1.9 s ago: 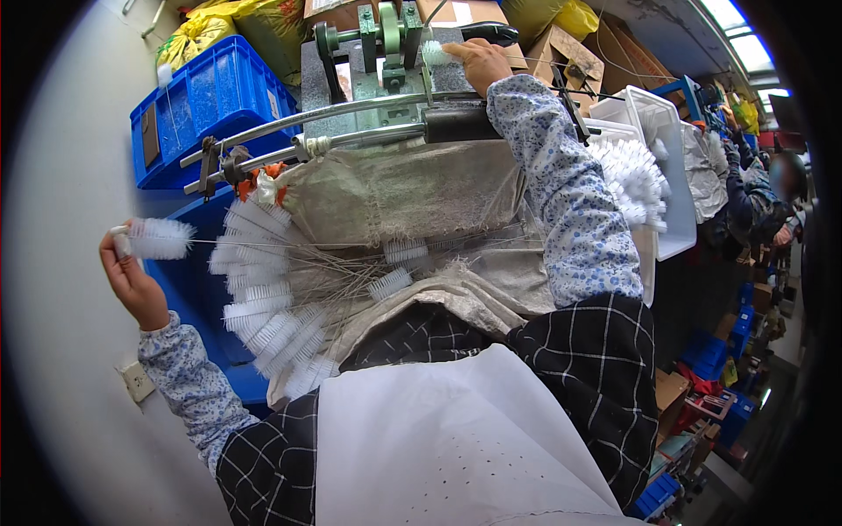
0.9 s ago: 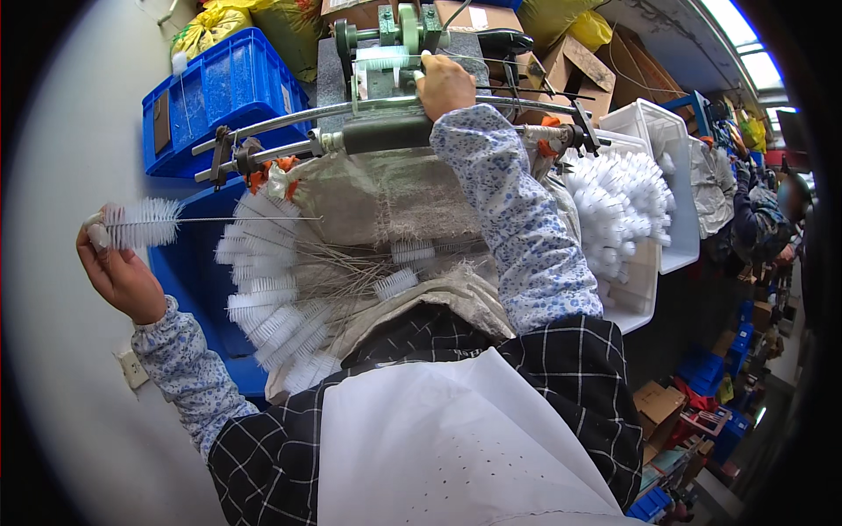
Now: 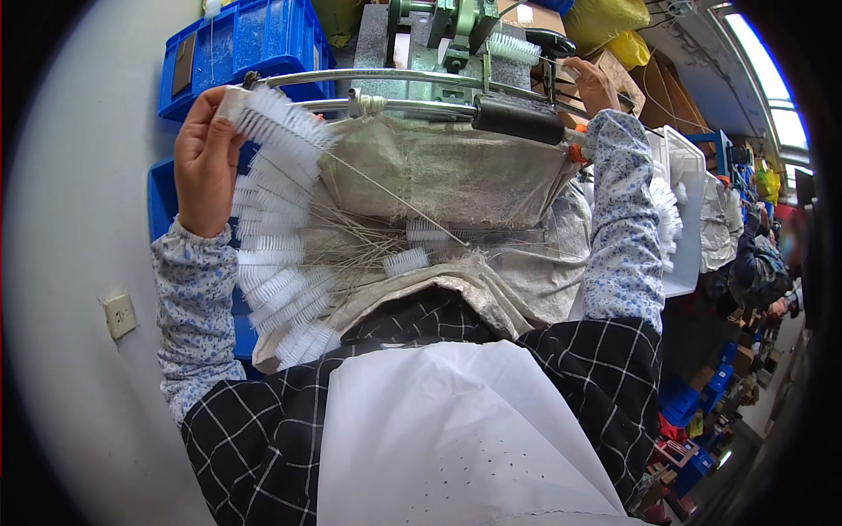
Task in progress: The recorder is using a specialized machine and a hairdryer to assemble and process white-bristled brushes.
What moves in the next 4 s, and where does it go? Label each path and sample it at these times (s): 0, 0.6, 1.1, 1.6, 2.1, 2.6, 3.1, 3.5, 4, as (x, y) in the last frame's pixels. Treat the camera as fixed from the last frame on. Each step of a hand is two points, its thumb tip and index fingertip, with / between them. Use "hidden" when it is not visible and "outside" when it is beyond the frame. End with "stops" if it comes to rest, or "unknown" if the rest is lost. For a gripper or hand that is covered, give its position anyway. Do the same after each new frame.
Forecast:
sliding machine carriage with black grip: (518, 121) (518, 121) (518, 121) (518, 121) (519, 118) (439, 107) (498, 118) (519, 120) (519, 120)
white-bristled wire brush: (513, 49) (406, 251) stops
white-bristled wire brush: (283, 126) (404, 165) (511, 52) (506, 50) (508, 49) (440, 35) (493, 44) (514, 49) (425, 234)
white-bristled wire brush: hidden hidden hidden (273, 202) (200, 178) (164, 169) (182, 157) (266, 129) (424, 169)
left hand: (220, 112)/(232, 90) (355, 146)/(363, 141) (250, 197)/(248, 195) (251, 188)/(252, 183) (167, 176)/(170, 166) (112, 182)/(112, 162) (135, 163)/(136, 142) (205, 121)/(213, 100) (380, 158)/(382, 150)
right hand: (579, 74)/(567, 63) (474, 188)/(456, 177) (529, 67)/(523, 51) (528, 64)/(518, 46) (542, 78)/(551, 60) (480, 60)/(484, 47) (528, 71)/(532, 57) (574, 72)/(566, 63) (483, 184)/(461, 173)

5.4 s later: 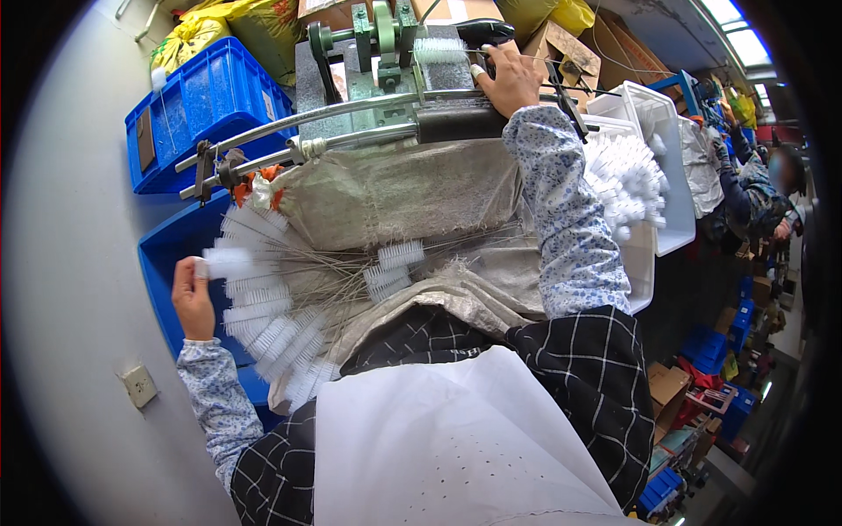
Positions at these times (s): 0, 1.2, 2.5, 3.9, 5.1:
sliding machine carriage with black grip: (460, 121) (463, 120) (467, 123) (429, 124) (465, 119)
white-bristled wire brush: (439, 50) (440, 51) (409, 251) stops
white-bristled wire brush: (229, 263) (178, 233) (425, 79) (414, 52) (448, 49)
white-bristled wire brush: hidden hidden hidden (152, 245) (235, 199)
left hand: (200, 267)/(202, 264) (136, 249)/(131, 231) (248, 214)/(248, 203) (110, 253)/(108, 233) (183, 194)/(190, 176)
right hand: (482, 68)/(491, 45) (480, 64)/(480, 50) (451, 107)/(436, 96) (450, 69)/(454, 51) (512, 59)/(500, 50)

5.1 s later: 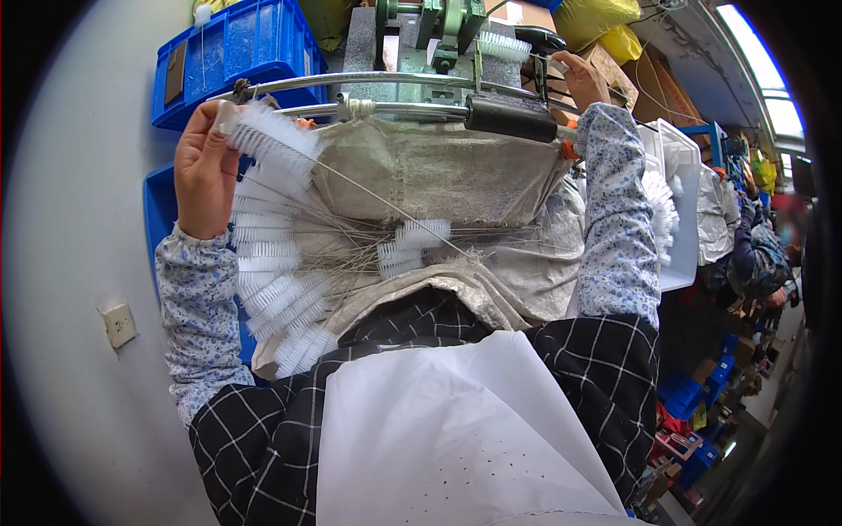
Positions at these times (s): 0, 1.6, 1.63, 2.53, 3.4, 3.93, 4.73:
sliding machine carriage with black grip: (510, 118) (510, 118) (510, 118) (432, 108) (517, 120) stops
white-bristled wire brush: (504, 47) (419, 240) (419, 240) (419, 240) (419, 240) (419, 240) hidden
white-bristled wire brush: (274, 138) (499, 45) (501, 46) (434, 35) (514, 48) (501, 124) (424, 224)
white-bristled wire brush: hidden hidden hidden (171, 171) (231, 135) (347, 146) (500, 51)
left hand: (219, 121)/(231, 105) (263, 152)/(263, 142) (266, 153)/(266, 144) (122, 164)/(127, 146) (180, 122)/(192, 108) (303, 113)/(314, 114) (279, 208)/(279, 201)
right hand: (566, 72)/(556, 60) (523, 59)/(510, 44) (523, 60)/(509, 44) (470, 59)/(478, 43) (565, 67)/(563, 54) (578, 138)/(563, 120) (519, 64)/(515, 49)

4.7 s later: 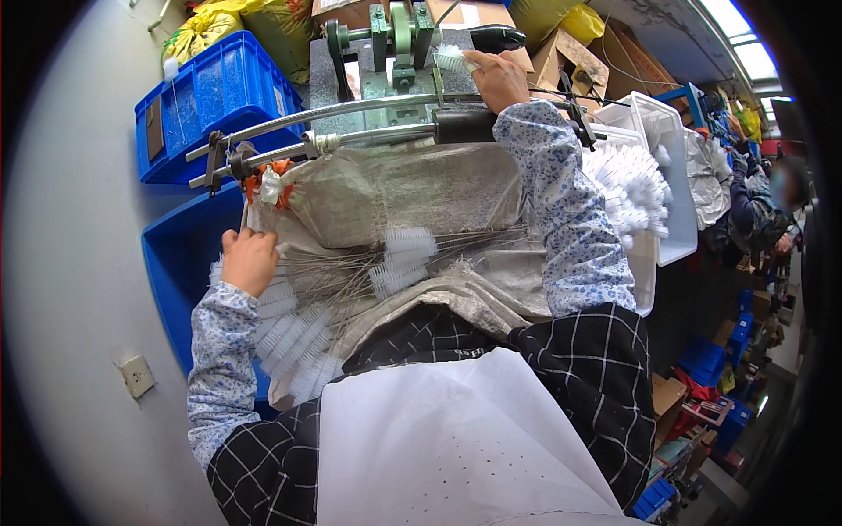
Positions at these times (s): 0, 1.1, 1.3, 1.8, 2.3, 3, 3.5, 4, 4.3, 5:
sliding machine carriage with black grip: (474, 125) (433, 126) (394, 130) (454, 127) (474, 125) (474, 125) (474, 125) (471, 126) (435, 126) (453, 130)
white-bristled wire brush: (455, 58) (420, 53) (386, 55) (440, 54) (497, 47) (469, 221) stops
white-bristled wire brush: hidden (237, 268) (235, 268) (190, 247) (236, 212) (459, 63) (452, 54) (450, 53) (422, 54) (437, 55)
white-bristled wire brush: hidden hidden hidden hidden hidden hidden hidden hidden (256, 221) (186, 237)
left hand: (269, 251)/(268, 244) (206, 270)/(207, 266) (207, 268)/(209, 269) (157, 249)/(160, 245) (184, 203)/(191, 192) (219, 230)/(214, 221) (225, 227)/(224, 223) (227, 224)/(226, 219) (229, 218)/(228, 209) (149, 242)/(146, 229)
right hand: (473, 67)/(466, 53) (460, 73)/(461, 55) (427, 73)/(430, 58) (474, 73)/(479, 56) (549, 65)/(545, 59) (474, 76)/(463, 61) (473, 59)/(459, 46) (488, 75)/(494, 54) (459, 72)/(464, 55) (471, 71)/(476, 55)

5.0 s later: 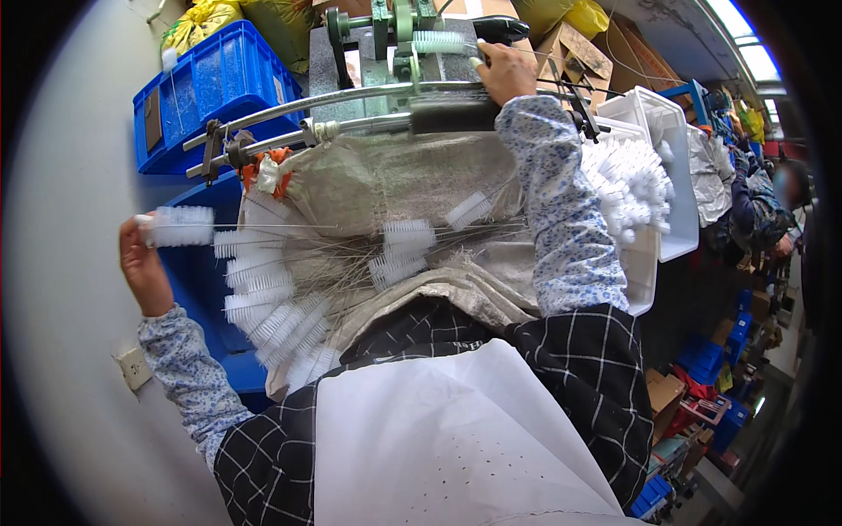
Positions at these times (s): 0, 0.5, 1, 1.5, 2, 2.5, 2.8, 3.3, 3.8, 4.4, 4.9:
sliding machine carriage with black grip: (454, 116) (486, 113) (486, 113) (486, 113) (486, 113) (486, 113) (481, 111) (416, 109) (426, 114) (482, 113) (482, 113)
white-bristled wire brush: (439, 42) (466, 40) (495, 36) hidden hidden hidden (426, 236) stops
white-bristled wire brush: (182, 226) (380, 178) (417, 191) (490, 107) (458, 47) (453, 43) (454, 40) (406, 41) (414, 41) (471, 37) (492, 66)
white-bristled wire brush: hidden hidden hidden hidden hidden hidden hidden (253, 319) (247, 301) (150, 295) (298, 216)
left hand: (145, 232)/(142, 218) (333, 160)/(333, 139) (381, 167)/(384, 151) (467, 162)/(457, 150) (486, 205)/(497, 187) (449, 278)/(461, 245) (239, 283)/(231, 269) (224, 317)/(225, 323) (220, 301)/(221, 303) (113, 296)/(113, 284) (239, 199)/(256, 200)
right hand: (474, 59)/(480, 43) (530, 49)/(520, 42) (551, 56)/(546, 51) (507, 106)/(494, 98) (480, 58)/(467, 41) (478, 48)/(456, 34) (495, 63)/(500, 43) (443, 58)/(449, 41) (454, 60)/(459, 43) (529, 47)/(520, 40) (558, 89)/(546, 79)

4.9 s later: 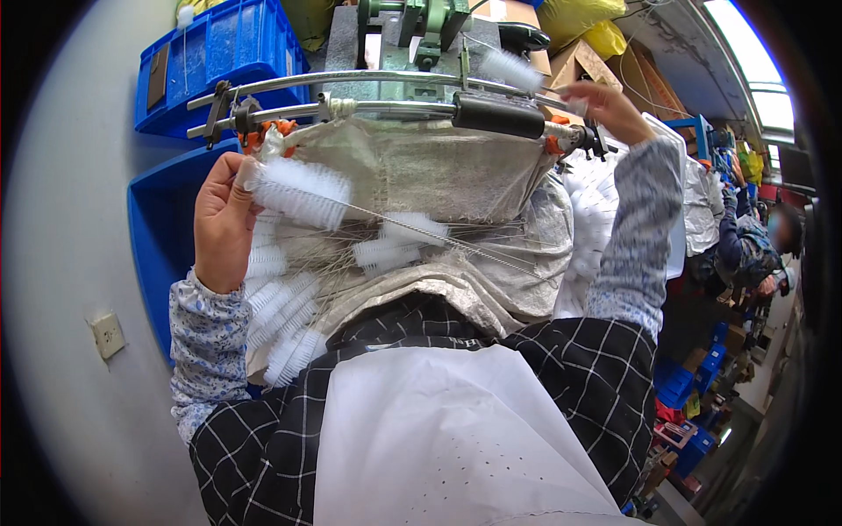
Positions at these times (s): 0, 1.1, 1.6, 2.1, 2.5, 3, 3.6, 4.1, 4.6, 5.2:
sliding machine carriage with black grip: (499, 116) (499, 116) (499, 116) (499, 116) (493, 113) (431, 106) (395, 108) (496, 114) stops
white-bristled wire brush: (510, 71) (413, 212) (413, 212) (413, 212) (413, 212) (413, 212) (413, 212) (413, 212) (413, 212) hidden
white-bristled wire brush: (303, 192) (482, 43) (483, 44) (478, 41) (480, 39) (430, 32) (399, 30) (485, 41) (483, 42) (417, 222)
white-bristled wire brush: hidden (259, 262) (221, 249) (211, 244) (146, 245) (144, 248) (170, 221) (168, 221) (238, 191) (376, 182)
left hand: (245, 167)/(261, 170) (233, 265)/(231, 268) (191, 253)/(192, 245) (177, 243)/(182, 238) (114, 265)/(106, 249) (112, 270)/(102, 255) (127, 239)/(119, 219) (127, 240)/(122, 222) (176, 190)/(182, 167) (319, 191)/(319, 184)
right hand: (573, 104)/(563, 92) (503, 56)/(493, 40) (491, 46)/(477, 38) (493, 52)/(480, 36) (515, 71)/(525, 52) (466, 57)/(473, 40) (441, 55)/(445, 40) (523, 58)/(529, 45) (550, 55)/(536, 53) (478, 191)/(454, 188)

